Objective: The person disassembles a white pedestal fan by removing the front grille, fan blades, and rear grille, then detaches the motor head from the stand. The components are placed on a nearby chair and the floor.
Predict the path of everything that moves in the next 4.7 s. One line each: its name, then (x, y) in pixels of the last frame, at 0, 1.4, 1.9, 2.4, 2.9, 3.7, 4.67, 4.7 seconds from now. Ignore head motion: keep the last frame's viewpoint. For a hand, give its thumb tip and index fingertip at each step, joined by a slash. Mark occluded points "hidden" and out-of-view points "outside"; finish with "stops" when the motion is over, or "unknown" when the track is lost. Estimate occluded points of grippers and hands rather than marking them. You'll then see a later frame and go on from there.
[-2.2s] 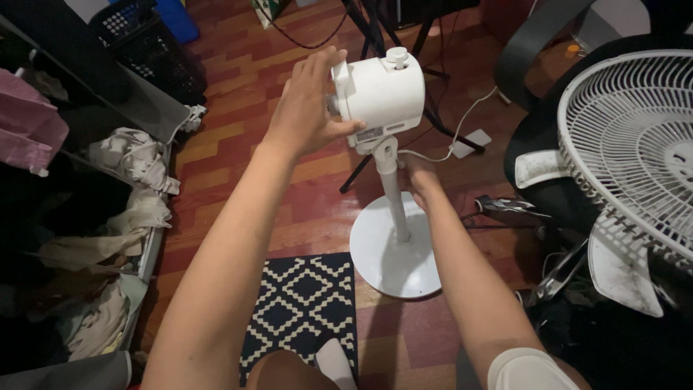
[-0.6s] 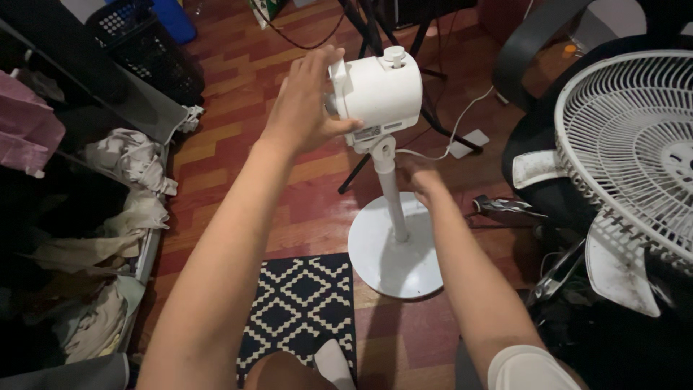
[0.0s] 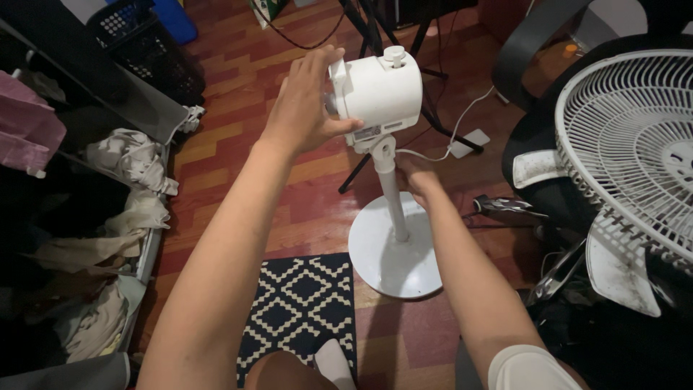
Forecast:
white fan motor head: (377, 94) (377, 92) (376, 92) (377, 93) (375, 94) (381, 112) (380, 130) (380, 130)
left hand: (360, 129)/(338, 50) (360, 127)/(337, 50) (359, 127)/(338, 52) (360, 128)/(338, 51) (359, 128)/(336, 51) (361, 145)/(341, 70) (497, 282)/(498, 247) (498, 283)/(500, 248)
right hand: (396, 156)/(391, 159) (399, 157)/(392, 154) (399, 158)/(393, 158) (397, 156)/(393, 156) (396, 156)/(390, 157) (412, 174)/(415, 168) outside outside

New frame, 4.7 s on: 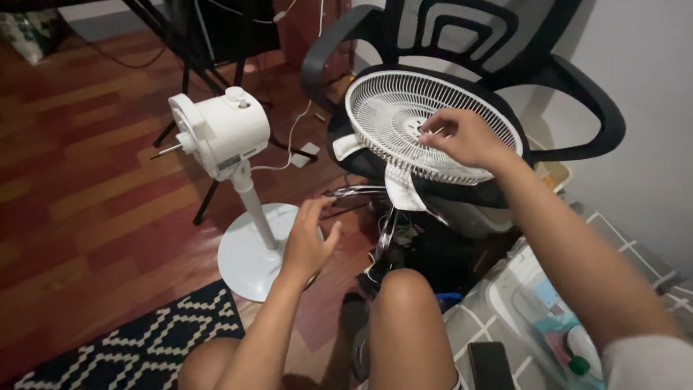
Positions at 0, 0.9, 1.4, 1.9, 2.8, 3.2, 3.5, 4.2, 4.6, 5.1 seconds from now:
small white locking knob: hidden hidden hidden (427, 132) (460, 159) (461, 156) hidden hidden hidden hidden
left hand: (338, 225)/(332, 200) (342, 223)/(337, 195) (341, 224)/(338, 199) (340, 224)/(336, 199) (342, 229)/(340, 204) (347, 232)/(343, 206) (328, 220)/(323, 194) (222, 217)/(211, 197) (238, 213)/(223, 197) (240, 212)/(228, 197)
right hand: (421, 143)/(424, 132) (427, 138)/(427, 128) (424, 136)/(425, 127) (426, 138)/(428, 127) (462, 155)/(461, 152) (470, 147)/(468, 141) (420, 152)/(416, 141) (231, 183)/(243, 155) (227, 184)/(244, 176) (225, 185)/(232, 176)

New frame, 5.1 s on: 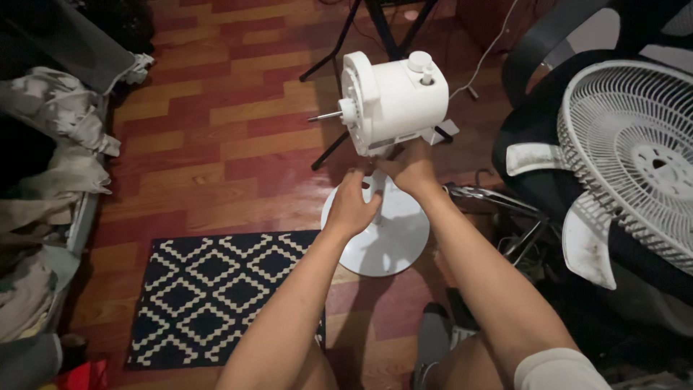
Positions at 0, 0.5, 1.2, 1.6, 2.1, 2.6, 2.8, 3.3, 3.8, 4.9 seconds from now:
white fan motor head: (397, 102) (410, 84) (434, 88) (431, 108) (429, 112) (424, 133) (423, 136) (444, 126) (436, 155) (437, 170)
left hand: (378, 195)/(370, 173) (378, 195)/(369, 169) (381, 193)/(373, 161) (386, 188)/(370, 146) (386, 183)/(371, 148) (396, 164)/(381, 148) (394, 165)/(379, 148) (391, 168)/(375, 150) (395, 168)/(380, 153) (395, 175)/(388, 159)
right hand: (374, 160)/(383, 152) (383, 146)/(397, 136) (414, 155)/(432, 147) (414, 172)/(429, 165) (421, 173)/(427, 164) (423, 186)/(431, 178) (420, 187)/(428, 177) (431, 179)/(441, 176) (436, 202)/(446, 196) (431, 209)/(441, 207)

